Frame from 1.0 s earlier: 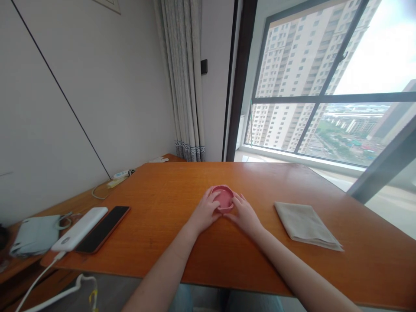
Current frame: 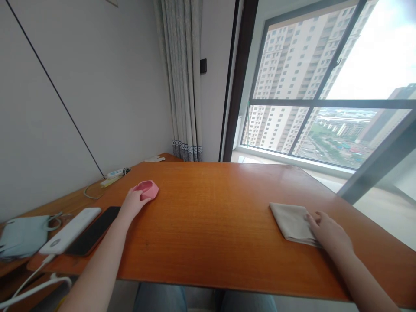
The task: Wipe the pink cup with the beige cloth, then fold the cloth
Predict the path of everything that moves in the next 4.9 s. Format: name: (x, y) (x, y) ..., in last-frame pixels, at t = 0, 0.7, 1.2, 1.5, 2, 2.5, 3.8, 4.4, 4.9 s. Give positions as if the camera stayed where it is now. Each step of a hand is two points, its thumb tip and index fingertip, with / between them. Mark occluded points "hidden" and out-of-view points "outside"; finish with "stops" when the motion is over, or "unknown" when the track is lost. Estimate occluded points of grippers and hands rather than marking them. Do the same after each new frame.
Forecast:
beige cloth: (296, 223) (255, 215) (163, 219) (115, 221) (116, 224) (123, 226) stops
left hand: (150, 198)/(146, 196) (164, 197)/(164, 191) unknown
right hand: (307, 214)/(313, 214) (255, 201)/(251, 197) (204, 201)/(192, 217) (214, 201)/(210, 212) (209, 205)/(208, 216) (207, 208)/(207, 218) (217, 203)/(216, 205) stops

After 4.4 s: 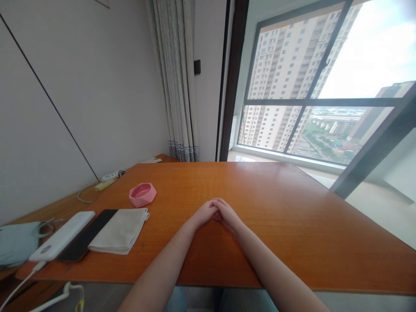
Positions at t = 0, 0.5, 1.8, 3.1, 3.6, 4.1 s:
pink cup: (142, 194) (142, 194) (210, 198) (219, 208) stops
beige cloth: (120, 230) (120, 230) (120, 230) (129, 229) (162, 202) (207, 205)
left hand: (222, 208)/(222, 210) (221, 208)/(221, 211) (207, 211)/(207, 210) (127, 214)/(120, 212) (160, 196)/(161, 195) (208, 190)/(206, 193)
right hand: (212, 202)/(212, 204) (213, 199)/(212, 205) (226, 190)/(225, 190) (221, 194)/(216, 196) (223, 192)/(222, 189) (219, 194)/(221, 180)

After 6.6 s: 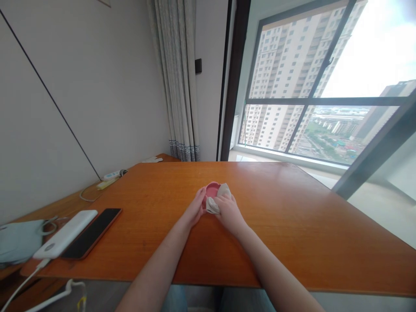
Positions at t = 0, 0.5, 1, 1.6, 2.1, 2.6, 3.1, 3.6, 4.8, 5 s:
pink cup: (211, 193) (206, 194) (210, 190) (211, 187) (212, 187) (205, 186) (204, 185) (209, 184) (205, 188) (205, 190)
beige cloth: (218, 199) (217, 197) (217, 197) (219, 195) (218, 195) (212, 197) (211, 196) (216, 194) (211, 200) (213, 202)
left hand: (206, 190)/(209, 189) (203, 189)/(207, 192) (210, 193)/(209, 191) (212, 194)/(212, 190) (207, 192)/(208, 190) (203, 190)/(202, 186) (203, 189)/(202, 185) (209, 192)/(205, 185) (206, 192)/(203, 190) (206, 193)/(203, 192)
right hand: (214, 210)/(214, 209) (213, 208)/(216, 210) (213, 204)/(215, 206) (214, 203)/(214, 205) (215, 204)/(216, 206) (212, 205)/(210, 206) (210, 204)/(209, 204) (210, 203)/(209, 202) (212, 209)/(207, 207) (212, 209)/(208, 205)

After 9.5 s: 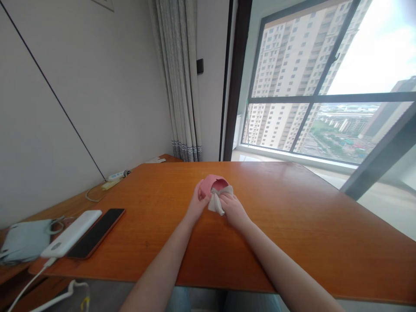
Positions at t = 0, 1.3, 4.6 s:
pink cup: (213, 185) (209, 194) (212, 197)
beige cloth: (219, 198) (213, 210) (224, 193)
right hand: (217, 205)/(213, 203) (214, 211)/(209, 207) (222, 195)/(220, 185)

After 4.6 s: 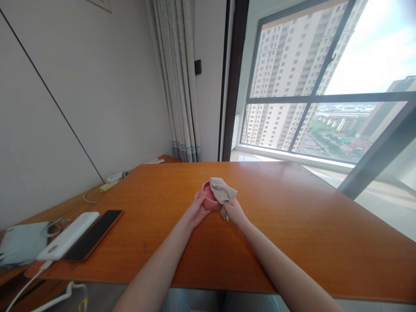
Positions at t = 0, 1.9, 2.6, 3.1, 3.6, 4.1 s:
pink cup: (211, 198) (210, 198) (220, 215) (212, 193) (213, 193) (223, 200)
beige cloth: (223, 193) (220, 194) (224, 198) (239, 186) (230, 193) (237, 187)
left hand: (206, 191)/(209, 186) (206, 190)/(209, 184) (211, 195)/(221, 200) (205, 191)/(210, 188) (207, 192)/(202, 183) (208, 192)/(216, 192)
right hand: (221, 195)/(219, 186) (220, 200)/(220, 186) (226, 198)/(222, 198) (238, 186)/(233, 183) (227, 193)/(222, 187) (234, 190)/(229, 188)

